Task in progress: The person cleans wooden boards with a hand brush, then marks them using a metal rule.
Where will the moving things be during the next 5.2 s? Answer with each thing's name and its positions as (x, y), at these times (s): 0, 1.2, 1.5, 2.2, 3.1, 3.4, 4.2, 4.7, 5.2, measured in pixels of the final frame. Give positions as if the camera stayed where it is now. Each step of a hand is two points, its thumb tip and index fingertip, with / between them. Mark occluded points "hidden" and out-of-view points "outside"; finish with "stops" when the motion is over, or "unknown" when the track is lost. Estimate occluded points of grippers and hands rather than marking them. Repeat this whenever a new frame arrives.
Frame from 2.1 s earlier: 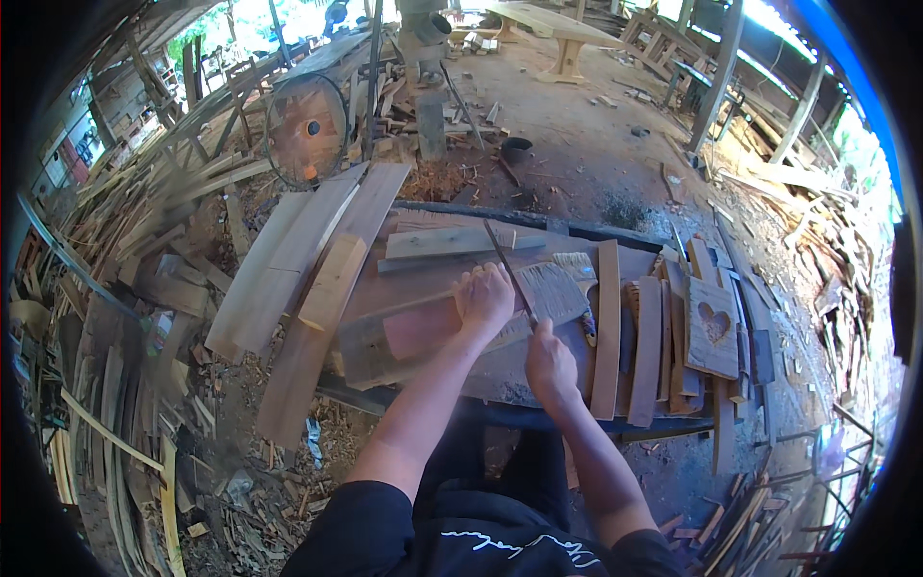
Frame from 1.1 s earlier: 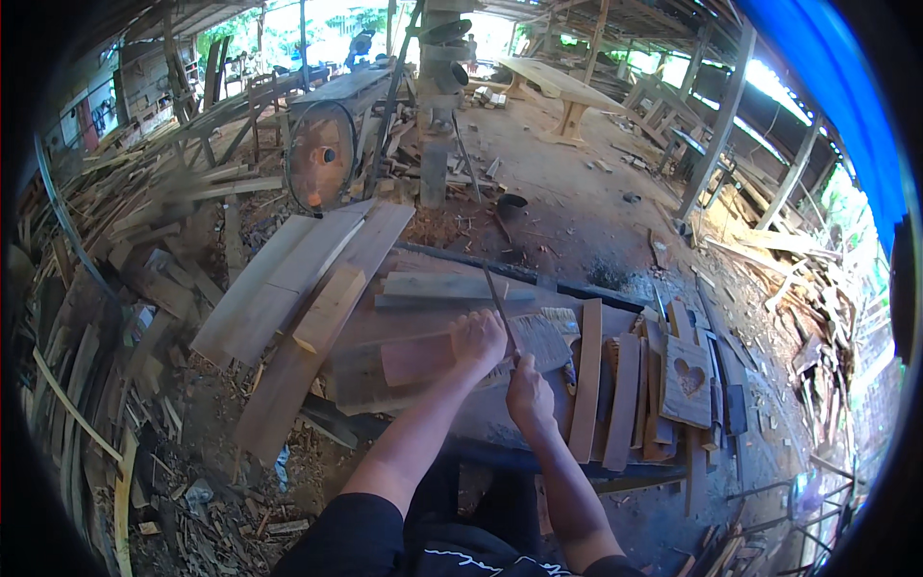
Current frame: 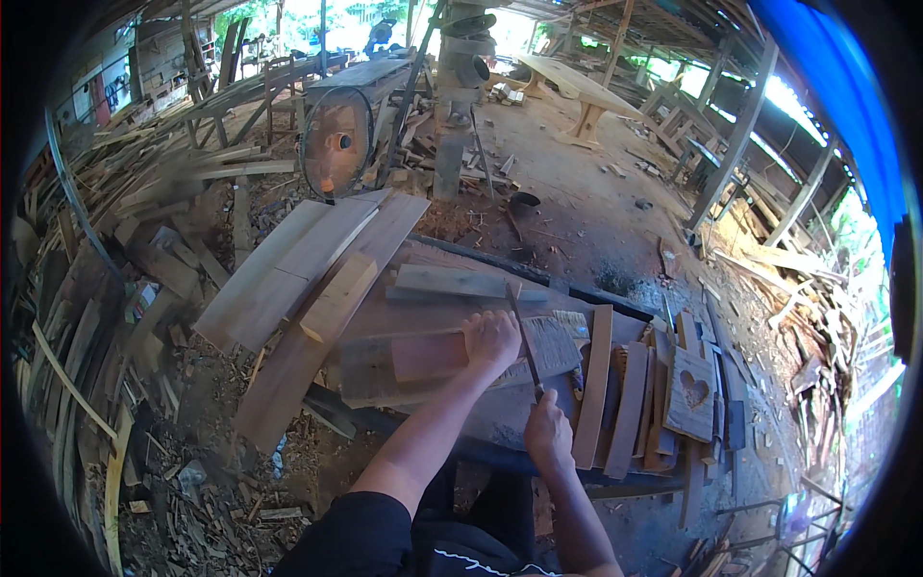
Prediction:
thin-bladed hand saw: (528, 355) (536, 360) (525, 326) (532, 357) (530, 350) (533, 355) (522, 345) (529, 359) (523, 343)
right hand: (534, 404)/(544, 403) (544, 409)/(550, 406) (537, 384)/(545, 382) (540, 410)/(549, 406) (537, 400)/(544, 397) (540, 408)/(546, 410) (538, 399)/(543, 398) (537, 413)/(543, 413) (534, 402)/(537, 402)

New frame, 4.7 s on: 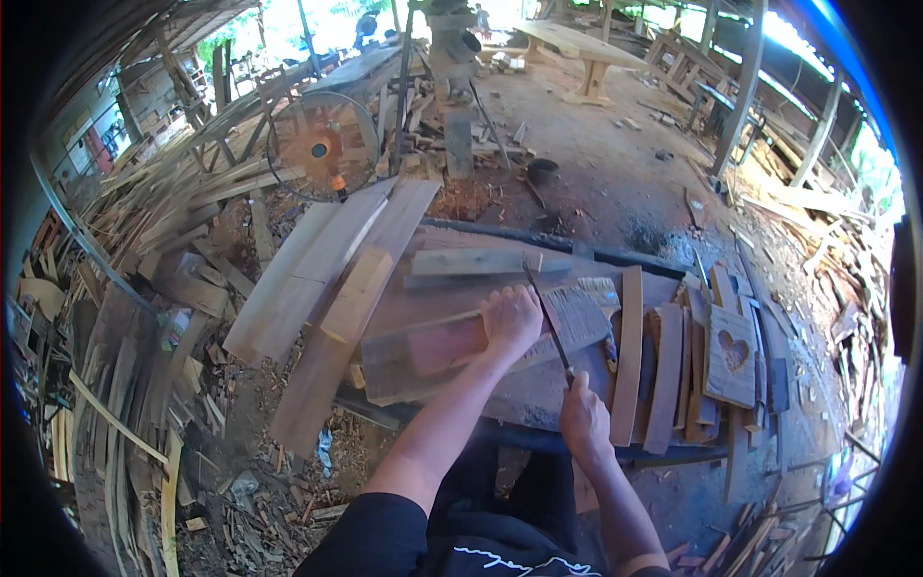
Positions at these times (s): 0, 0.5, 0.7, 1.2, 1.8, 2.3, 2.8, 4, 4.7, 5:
thin-bladed hand saw: (555, 332) (547, 316) (542, 306) (547, 332) (541, 303) (535, 305) (548, 324) (549, 302) (543, 294) (564, 330)
reddish wooden block: (470, 336) (465, 334) (463, 335) (458, 336) (463, 332) (458, 330) (468, 338) (478, 333) (482, 329) (487, 325)
right hand: (568, 389)/(575, 388) (564, 377)/(567, 377) (562, 369)/(566, 368) (567, 389)/(568, 386) (561, 367)/(564, 364) (554, 356)/(558, 354) (565, 380)/(569, 375) (565, 363)/(571, 358) (563, 356)/(571, 353) (575, 388)/(581, 385)

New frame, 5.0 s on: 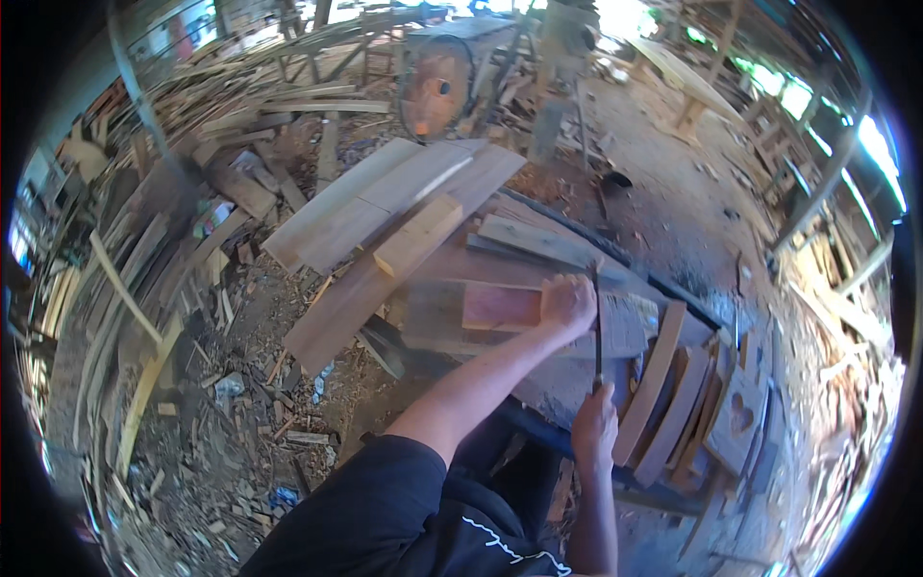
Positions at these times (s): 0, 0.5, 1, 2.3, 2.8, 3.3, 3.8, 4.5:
thin-bladed hand saw: (598, 335) (592, 315) (590, 297) (590, 303) (592, 298) (589, 299) (593, 307) (597, 305)
right hand: (591, 393)/(597, 392) (587, 380)/(592, 379) (587, 363)/(591, 359) (586, 373)/(592, 369) (590, 365)/(594, 363) (591, 369)/(594, 365) (586, 368)/(588, 363) (592, 367)/(599, 363)

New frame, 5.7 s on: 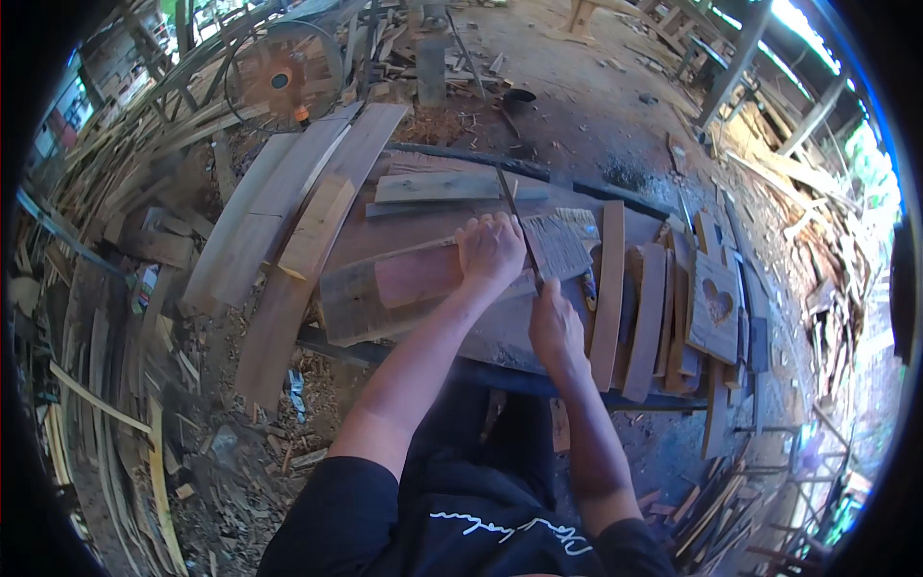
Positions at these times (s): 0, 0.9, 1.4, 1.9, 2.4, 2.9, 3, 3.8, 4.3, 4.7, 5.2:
thin-bladed hand saw: (525, 238) (526, 245) (529, 278) (529, 273) (530, 247) (530, 259) (532, 288) (532, 292) (572, 361) (564, 309) (539, 262)
reddish wooden block: (446, 268) (432, 256) (425, 252) (441, 238) (436, 246) (432, 250) (429, 252) (429, 248) (445, 264) (440, 267) (436, 270)
left hand: (512, 219)/(501, 230) (507, 214)/(492, 225) (503, 213)/(484, 221) (506, 213)/(490, 219) (505, 267)/(500, 219) (507, 269)/(496, 220) (508, 268)/(495, 219) (510, 253)/(492, 209) (524, 272)/(515, 225) (513, 272)/(513, 229) (510, 271)/(509, 229)
right hand: (540, 307)/(551, 304) (544, 318)/(546, 314) (542, 339)/(545, 334) (522, 328)/(527, 322) (531, 303)/(536, 298) (534, 314)/(537, 310) (537, 341)/(540, 336) (536, 358)/(542, 355) (566, 432)/(575, 438) (559, 380)/(567, 384) (542, 326)/(550, 333)

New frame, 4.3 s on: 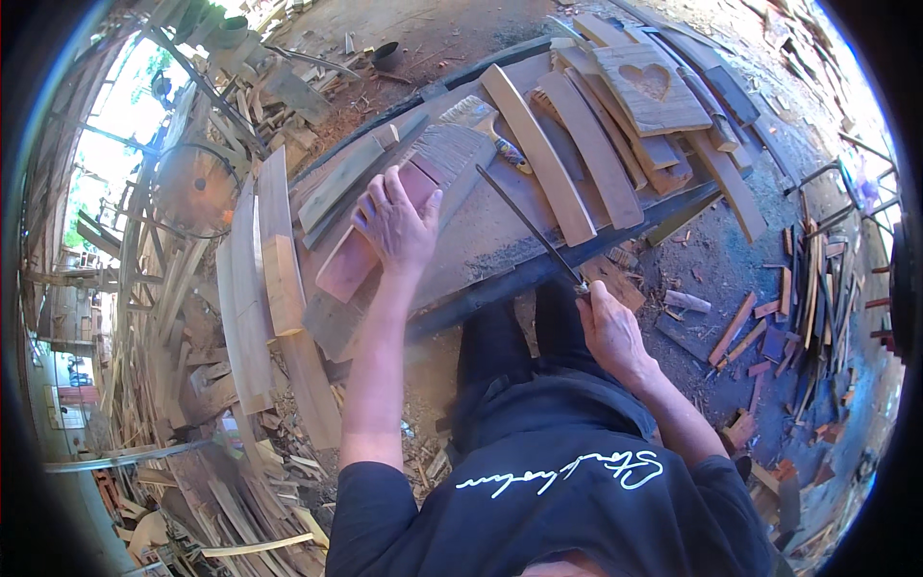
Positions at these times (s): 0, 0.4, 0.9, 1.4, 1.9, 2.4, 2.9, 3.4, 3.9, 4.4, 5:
thin-bladed hand saw: (537, 234) (487, 195) (431, 176) (421, 171) (418, 169) (434, 184) (442, 178) (407, 155) (549, 237) (530, 221) (571, 201)
reddish wooden block: (363, 241) (367, 245) (364, 250) (360, 242) (362, 250) (357, 253) (363, 247) (370, 253) (370, 249) (358, 235) (381, 207)
left hand: (433, 193)/(391, 166) (428, 200)/(397, 169) (425, 200)/(393, 172) (420, 184)/(389, 173) (425, 182)/(393, 176) (419, 180)/(389, 175) (430, 183)/(387, 167) (429, 179)/(401, 176) (424, 176)/(396, 172) (397, 162)/(392, 172) (377, 166)/(370, 170)
right hand: (581, 303)/(594, 302) (533, 260)/(546, 258) (477, 225)/(492, 225) (466, 216)/(478, 214) (467, 212)/(473, 207) (474, 219)/(482, 214) (469, 209)/(481, 207) (458, 198)/(468, 196) (590, 301)/(596, 300) (571, 288)/(578, 284) (598, 270)/(609, 271)

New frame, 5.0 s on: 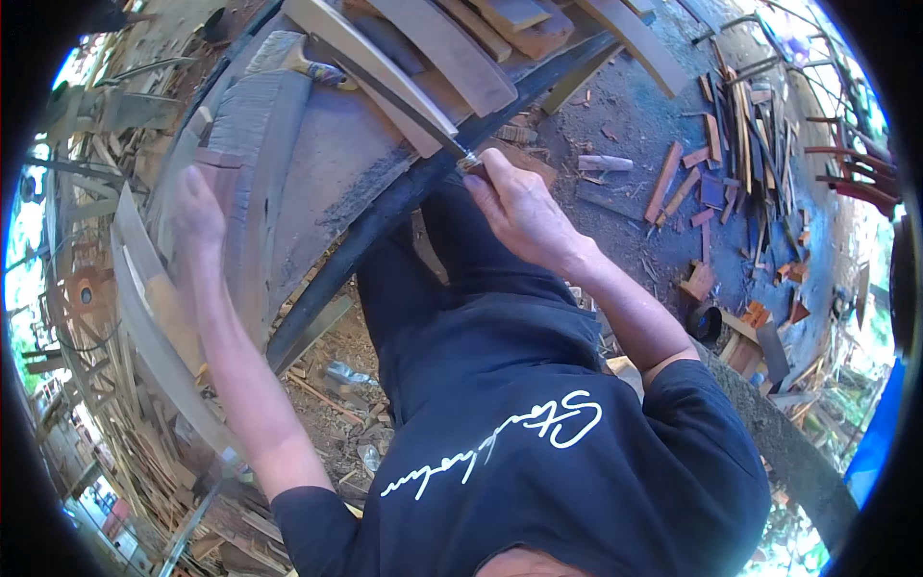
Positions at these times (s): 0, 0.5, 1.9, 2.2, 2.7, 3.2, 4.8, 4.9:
thin-bladed hand saw: (408, 110) (461, 72) (369, 106) (335, 100) (312, 113) (327, 129) (331, 135) (318, 137)
reddish wooden block: (218, 206) (217, 212) (212, 241) stops
left hand: (193, 168)/(195, 172) (192, 173)/(190, 175) (429, 329)/(436, 325) (434, 323)/(443, 317) (434, 322)/(439, 314) (444, 316)/(446, 305) (458, 314)/(457, 304) (447, 326)/(449, 316)
right hand: (470, 183)/(487, 178) (514, 156)/(528, 154) (453, 194)/(465, 195) (433, 189)/(444, 192) (414, 192)/(427, 189) (419, 201)/(432, 199) (414, 202)/(428, 204) (402, 203)/(416, 205)

